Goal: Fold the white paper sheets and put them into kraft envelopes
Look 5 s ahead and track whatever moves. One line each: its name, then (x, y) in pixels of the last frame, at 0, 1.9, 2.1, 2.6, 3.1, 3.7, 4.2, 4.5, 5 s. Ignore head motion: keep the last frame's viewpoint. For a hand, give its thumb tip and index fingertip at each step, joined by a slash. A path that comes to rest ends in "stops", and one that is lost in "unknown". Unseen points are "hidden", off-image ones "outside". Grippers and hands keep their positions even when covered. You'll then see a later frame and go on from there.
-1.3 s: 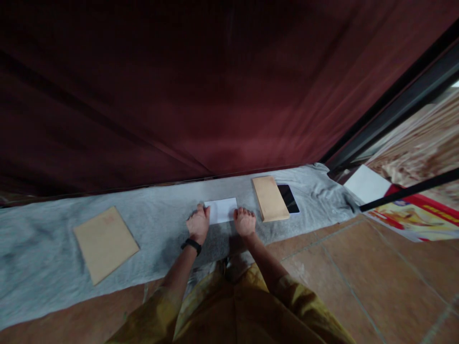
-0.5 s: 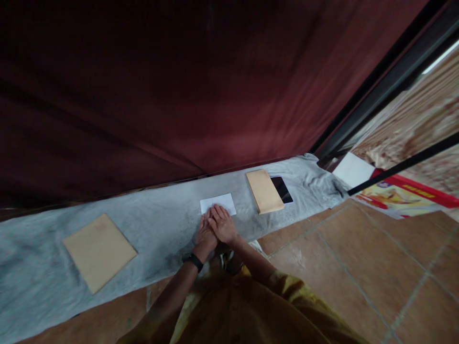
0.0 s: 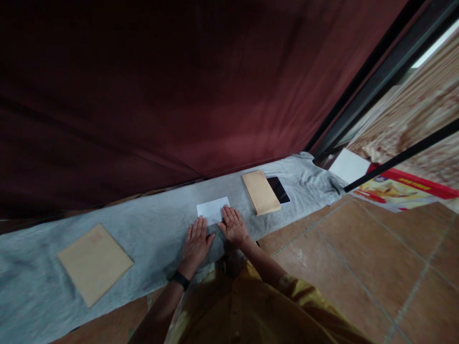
folded white paper: (214, 211) (218, 225) (221, 222) stops
left hand: (212, 235)/(206, 221) (208, 224)/(210, 224) (210, 225)/(209, 223) (208, 233)/(206, 221) (206, 234)/(206, 225) (220, 253)/(212, 235) (222, 230)/(216, 216) stops
right hand: (219, 225)/(222, 211) (234, 219)/(234, 215) (234, 219)/(233, 221) (237, 219)/(236, 211) (218, 245)/(214, 230) (225, 242)/(223, 227) (230, 241)/(229, 226) (227, 230)/(225, 220) (227, 224)/(228, 211)

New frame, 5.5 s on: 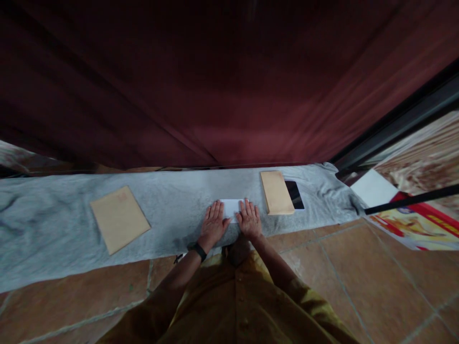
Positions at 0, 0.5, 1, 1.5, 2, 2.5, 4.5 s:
kraft envelope with red print: (120, 219) (120, 219) (120, 218) (157, 203) (184, 207) (184, 208) (186, 219)
left hand: (229, 219)/(222, 204) (223, 225)/(219, 211) (121, 237)/(102, 237) (177, 218)/(171, 220) (202, 221)/(199, 223) (201, 224)/(202, 197) (206, 228)/(205, 200)
right hand: (237, 214)/(241, 202) (238, 215)/(241, 203) (238, 215)/(242, 203) (238, 214)/(241, 202) (238, 214)/(241, 202) (238, 214)/(241, 203) (207, 206)/(208, 208)

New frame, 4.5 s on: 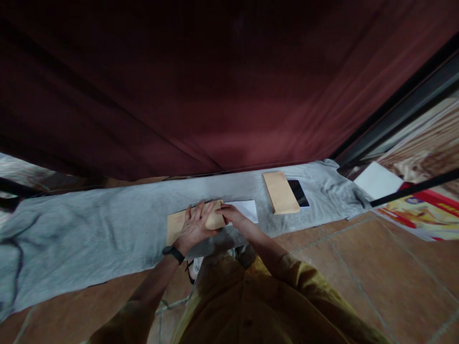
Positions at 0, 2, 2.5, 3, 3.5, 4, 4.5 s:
kraft envelope with red print: (196, 223) (208, 223) (209, 222) (202, 220) (199, 216) (197, 218) (193, 219)
left hand: (215, 231)/(212, 204) (211, 236)/(219, 215) (205, 235)/(215, 214) (201, 231)/(205, 207) (195, 230)/(202, 202) (194, 233)/(200, 205) (188, 234)/(196, 205)
right hand: (214, 209)/(215, 212) (197, 236)/(200, 206) unknown

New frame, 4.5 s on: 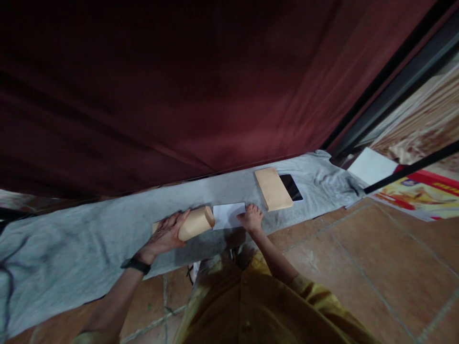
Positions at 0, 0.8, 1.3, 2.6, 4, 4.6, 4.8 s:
folded white paper: (229, 215) (243, 212) (248, 210) (248, 219) (248, 214) (243, 212) (242, 213)
kraft envelope with red print: (184, 226) (193, 224) (191, 225) (191, 225) (192, 222) (197, 221) (198, 221)
left hand: (182, 242)/(187, 211) (191, 240)/(196, 209) (210, 224)/(206, 205) (235, 222)/(238, 217) (204, 234)/(204, 204) (208, 235)/(209, 203) (208, 234)/(210, 204)
right hand: (240, 216)/(247, 210) (253, 216)/(252, 213) (257, 215)/(257, 213) (262, 221)/(258, 217) (260, 215)/(258, 215) (257, 209)/(254, 210) (255, 209)/(252, 210)

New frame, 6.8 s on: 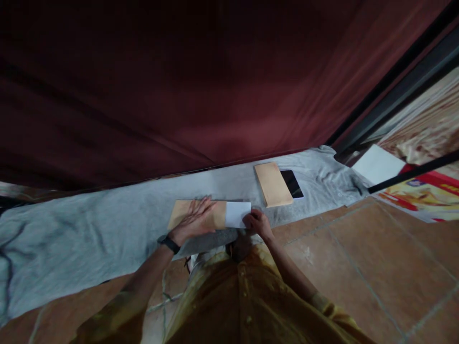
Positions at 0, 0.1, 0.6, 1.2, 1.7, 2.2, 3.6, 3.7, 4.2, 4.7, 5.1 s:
folded white paper: (236, 214) (236, 215) (238, 213) (237, 214) (236, 215) (245, 210) (237, 204) stops
kraft envelope with red print: (198, 215) (197, 216) (196, 216) (197, 215) (199, 214) (186, 209) (182, 211) stops
left hand: (213, 232)/(217, 205) (220, 233)/(224, 211) (227, 234)/(241, 225) (214, 234)/(213, 206) (205, 231)/(212, 202) (195, 225)/(197, 197) (238, 231)/(235, 216) (239, 231)/(234, 215) (230, 224)/(232, 213) (227, 221)/(233, 214) (217, 210)/(209, 199)
right hand: (248, 216)/(246, 217) (249, 216)/(247, 217) (248, 216)/(248, 218) (248, 215)/(247, 219) (248, 216)/(246, 219) (261, 214)/(259, 217) (237, 213)/(239, 202) (238, 214)/(241, 201) (242, 214)/(249, 201) (240, 218)/(242, 206) (248, 207)/(245, 208)

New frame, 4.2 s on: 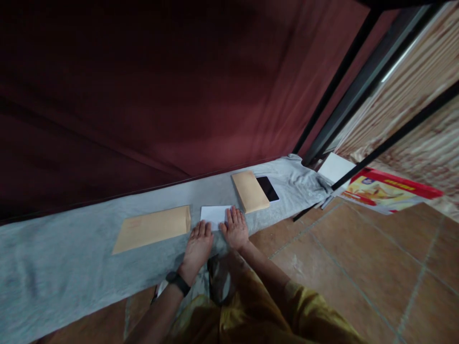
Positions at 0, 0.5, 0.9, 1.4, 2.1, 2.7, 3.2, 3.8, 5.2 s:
folded white paper: (216, 217) (216, 216) (214, 212) (217, 231) (217, 217) (218, 219) (217, 219) (215, 220) (214, 216)
left hand: (209, 237)/(210, 225) (205, 233)/(212, 226) (190, 219)/(183, 209) (208, 234)/(210, 226) (219, 237)/(224, 226) (215, 244)/(215, 231) (226, 244)/(224, 229) (226, 248)/(223, 230) (230, 222)/(232, 221)
right hand: (221, 224)/(228, 210) (219, 229)/(221, 215) (225, 214)/(222, 215) (230, 224)/(233, 221) (233, 222)/(233, 217) (229, 244)/(228, 228) (227, 227)/(225, 218) (224, 224)/(227, 211) (242, 231)/(240, 222)

